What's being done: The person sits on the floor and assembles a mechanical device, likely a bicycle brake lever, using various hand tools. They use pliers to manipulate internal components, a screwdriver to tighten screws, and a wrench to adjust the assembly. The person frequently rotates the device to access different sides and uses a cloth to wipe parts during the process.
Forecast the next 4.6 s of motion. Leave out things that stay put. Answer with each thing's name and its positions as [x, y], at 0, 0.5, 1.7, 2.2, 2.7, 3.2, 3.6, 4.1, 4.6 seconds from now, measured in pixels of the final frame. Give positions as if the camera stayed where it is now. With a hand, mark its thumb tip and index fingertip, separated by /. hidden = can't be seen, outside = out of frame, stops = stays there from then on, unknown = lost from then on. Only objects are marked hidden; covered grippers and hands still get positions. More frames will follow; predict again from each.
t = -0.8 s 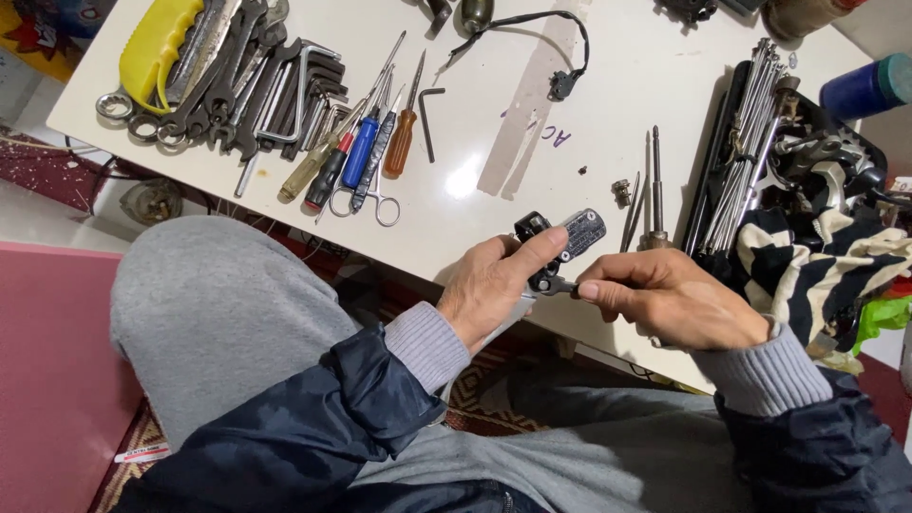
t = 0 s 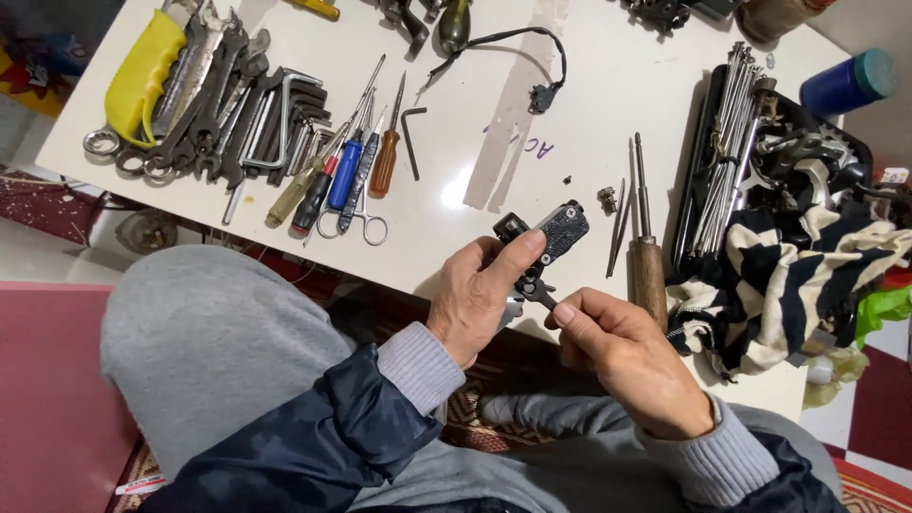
black brake master cylinder with silver lever: [530, 268] [526, 269] [518, 260] [514, 249] [501, 252] [498, 248] [527, 257] [532, 262] [542, 264]
small dark open-end wrench: [556, 306] [553, 304] [542, 300] [537, 290] [548, 286] [514, 327] [516, 341] [524, 351] [536, 353]
left hand: [531, 244]/[523, 271] [524, 241]/[526, 269] [514, 230]/[516, 263] [508, 220]/[512, 257] [491, 209]/[506, 240] [470, 201]/[507, 207] [507, 217]/[548, 226] [578, 315]/[565, 288] [565, 304]/[564, 307]
right hand: [563, 309]/[555, 342] [563, 308]/[553, 338] [548, 305]/[532, 329] [541, 300]/[524, 318] [558, 294]/[544, 316] [500, 333]/[494, 346] [498, 349]/[492, 361] [512, 356]/[498, 368] [519, 361]/[496, 377]

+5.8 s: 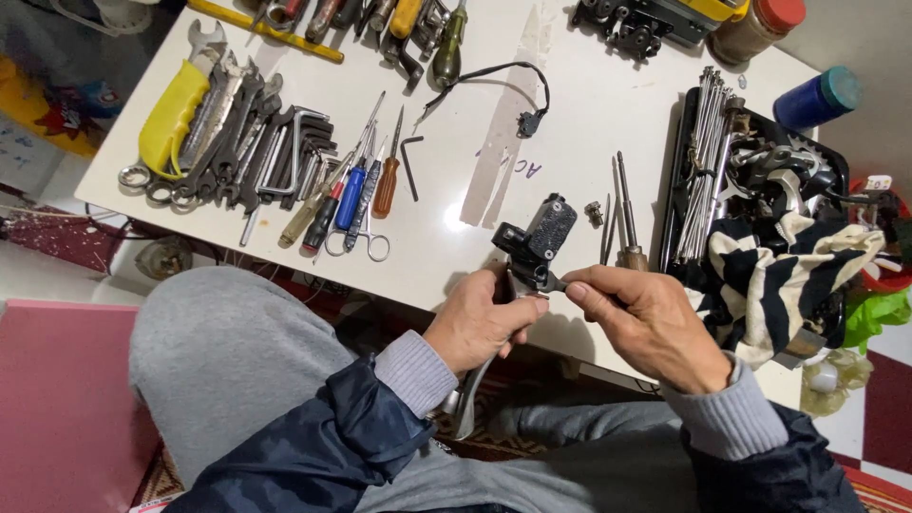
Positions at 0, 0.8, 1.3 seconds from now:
black brake master cylinder with silver lever: [527, 271] [543, 290] [541, 287]
left hand: [542, 306]/[526, 308] [547, 334]/[531, 328] [549, 326]/[532, 323]
right hand: [579, 287]/[560, 288] [581, 291]/[571, 296] [574, 300]/[579, 316]

